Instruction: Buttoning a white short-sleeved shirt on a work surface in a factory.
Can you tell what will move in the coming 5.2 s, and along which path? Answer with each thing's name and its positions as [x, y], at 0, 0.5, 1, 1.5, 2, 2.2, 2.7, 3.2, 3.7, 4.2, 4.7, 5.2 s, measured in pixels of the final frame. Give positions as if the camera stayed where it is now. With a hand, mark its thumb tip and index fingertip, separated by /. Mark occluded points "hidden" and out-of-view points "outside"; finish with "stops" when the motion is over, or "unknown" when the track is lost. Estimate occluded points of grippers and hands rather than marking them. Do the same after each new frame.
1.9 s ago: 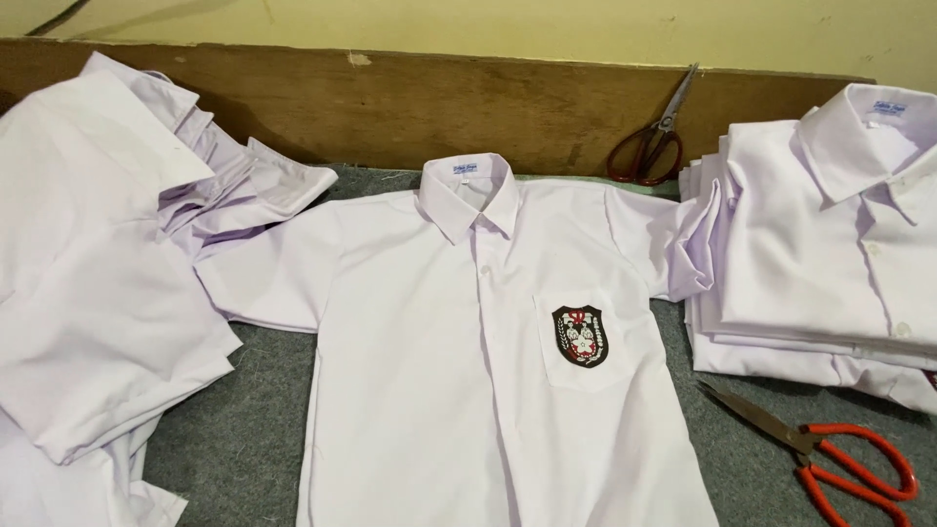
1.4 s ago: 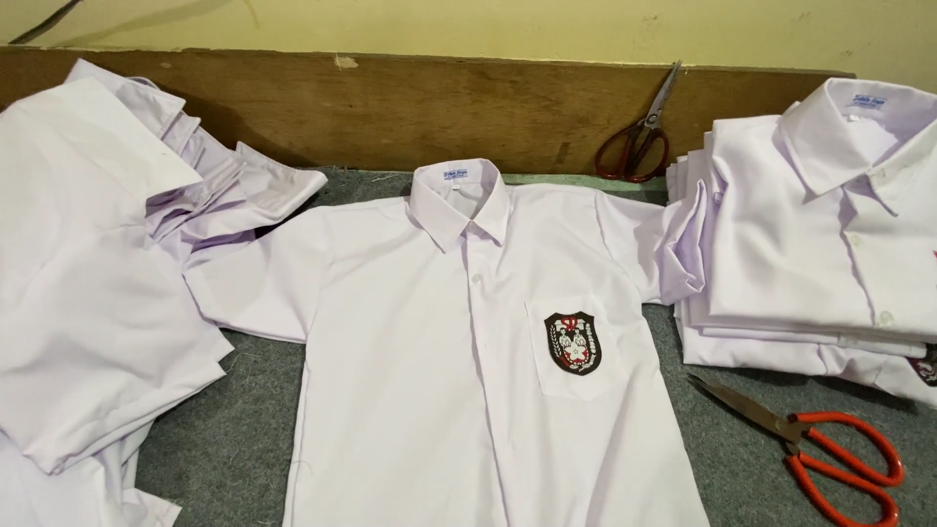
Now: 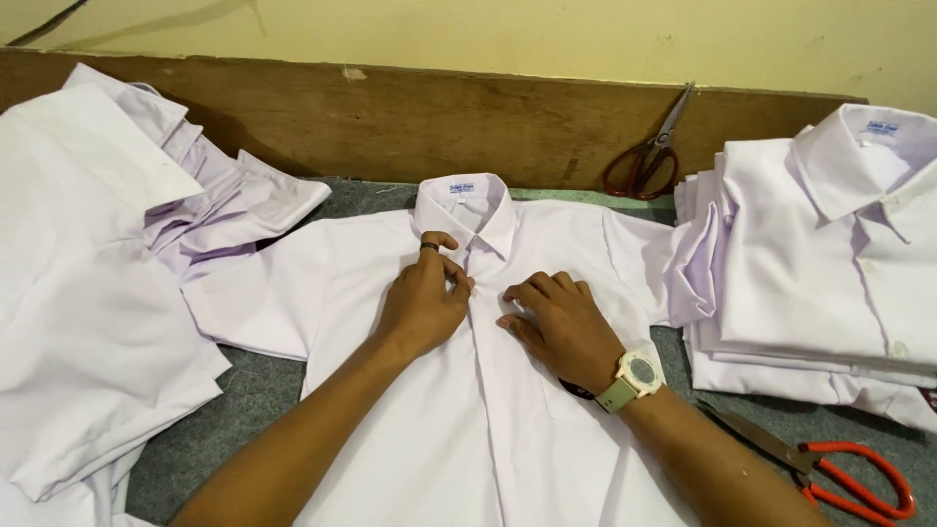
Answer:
left hand: [465, 283]/[456, 251] [475, 277]/[464, 236] [471, 279]/[464, 262] [473, 285]/[465, 282] [474, 297]/[477, 288] [474, 295]/[475, 289] [470, 305]/[474, 293] [488, 376]/[479, 361] [489, 372]/[478, 363] [489, 371]/[475, 365] [483, 372]/[474, 364] [478, 362]/[476, 364]
right hand: [511, 319]/[507, 301] [515, 315]/[505, 299] [517, 315]/[506, 298] [513, 320]/[501, 306] [496, 361]/[490, 355] [492, 370]/[484, 361] [499, 374]/[499, 369] [512, 365]/[504, 364] [508, 371]/[500, 356] [508, 369]/[501, 353] [512, 356]/[503, 357] [510, 364]/[500, 358]

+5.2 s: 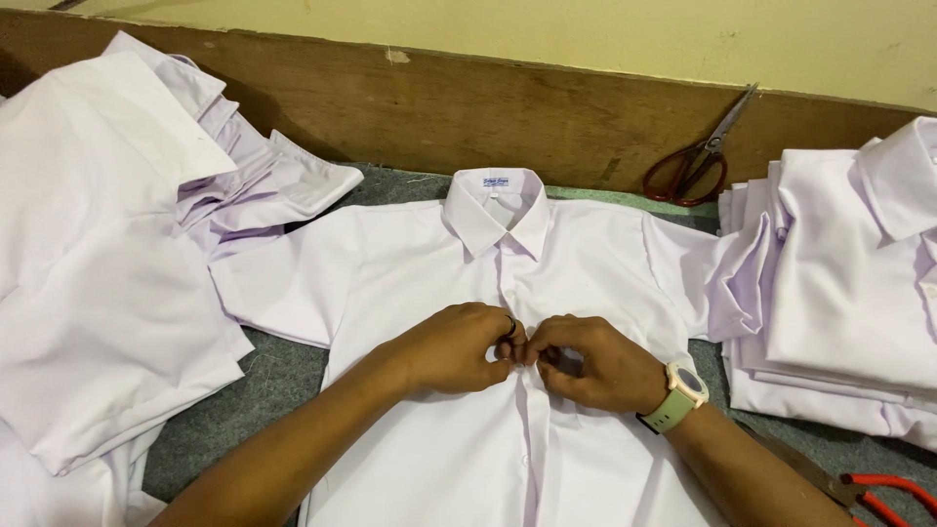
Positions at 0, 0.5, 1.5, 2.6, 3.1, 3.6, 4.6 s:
right hand: [540, 368]/[530, 362] [542, 372]/[534, 373] [544, 352]/[530, 354] [540, 370]/[532, 361] [540, 367]/[526, 351] [535, 360]/[538, 352] [538, 363]/[533, 341]

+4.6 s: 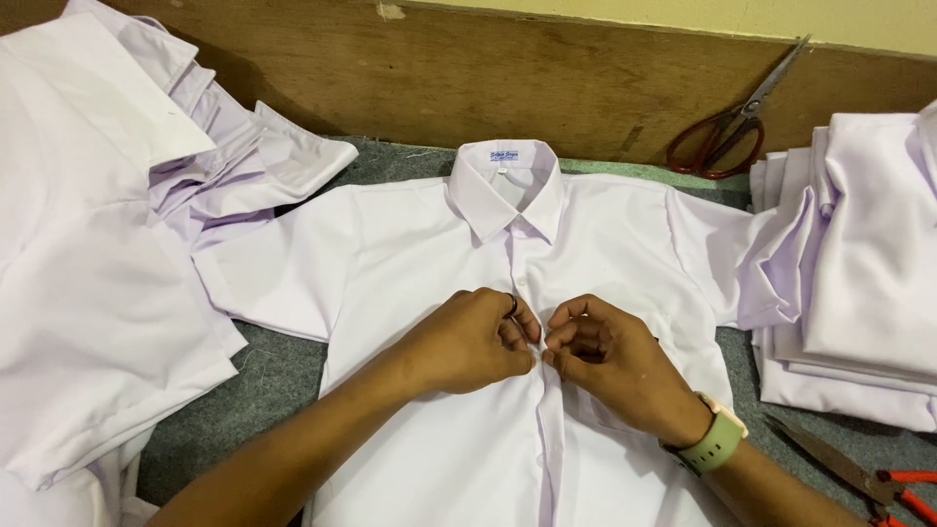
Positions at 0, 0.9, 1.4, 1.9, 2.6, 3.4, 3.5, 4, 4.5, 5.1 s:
left hand: [521, 357]/[533, 350] [526, 364]/[526, 353] [522, 353]/[528, 352] [522, 351]/[517, 353] [521, 357]/[519, 353] [529, 363]/[521, 317] [529, 363]/[521, 317] [521, 364]/[530, 324] [528, 365]/[524, 326] [522, 349]/[528, 318]
right hand: [553, 356]/[548, 333] [545, 357]/[544, 333] [560, 363]/[531, 334] [536, 375]/[530, 350] [532, 379]/[537, 358] [533, 377]/[532, 352] [534, 376]/[532, 354] [538, 370]/[530, 356] stops

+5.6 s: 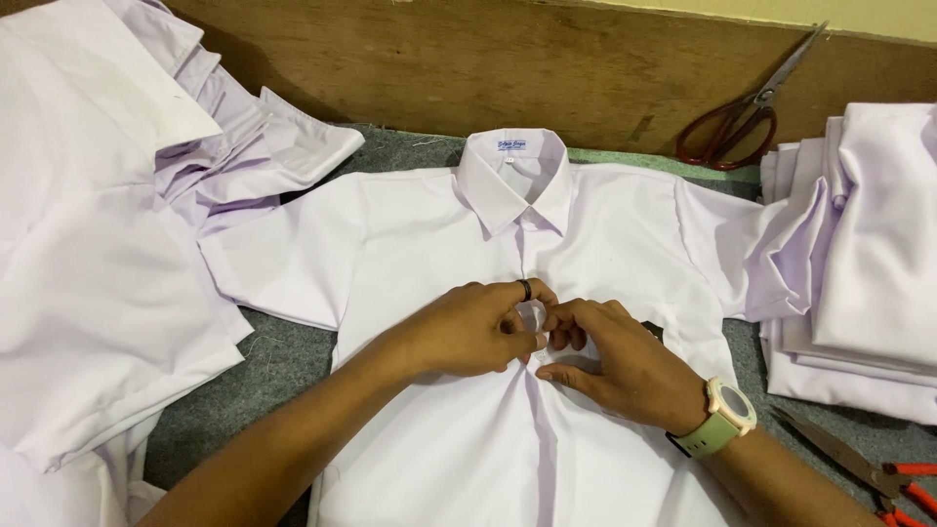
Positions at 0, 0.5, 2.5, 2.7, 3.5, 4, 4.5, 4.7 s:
left hand: [533, 342]/[548, 320] [539, 386]/[543, 333] unknown
right hand: [548, 371]/[548, 330] [569, 352]/[555, 334] [513, 207]/[519, 201] [512, 207]/[518, 200] [515, 192]/[519, 207] [516, 214]/[519, 200] [534, 201]/[524, 198] [534, 206]/[528, 206]

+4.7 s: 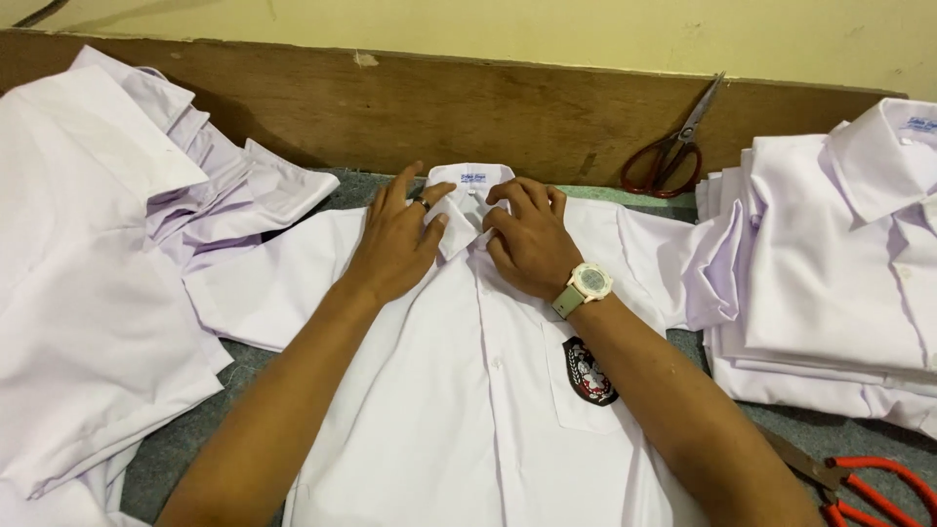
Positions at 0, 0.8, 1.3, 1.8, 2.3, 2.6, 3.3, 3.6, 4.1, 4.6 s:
left hand: [440, 217]/[452, 187] [454, 231]/[461, 223] [450, 230]/[456, 230] [436, 227]/[440, 221] [453, 247]/[456, 239] [456, 245]/[463, 233] [466, 258]/[475, 242] [479, 429]/[478, 410] [511, 478]/[514, 440] [516, 459]/[501, 442]
right hand: [496, 234]/[491, 234] [516, 209]/[498, 204] [477, 243]/[480, 240] [478, 245]/[485, 242] [471, 249]/[478, 247] [474, 250]/[481, 246] [519, 326]/[507, 319] [525, 438]/[508, 422] [522, 485]/[526, 477] [533, 466]/[528, 430]

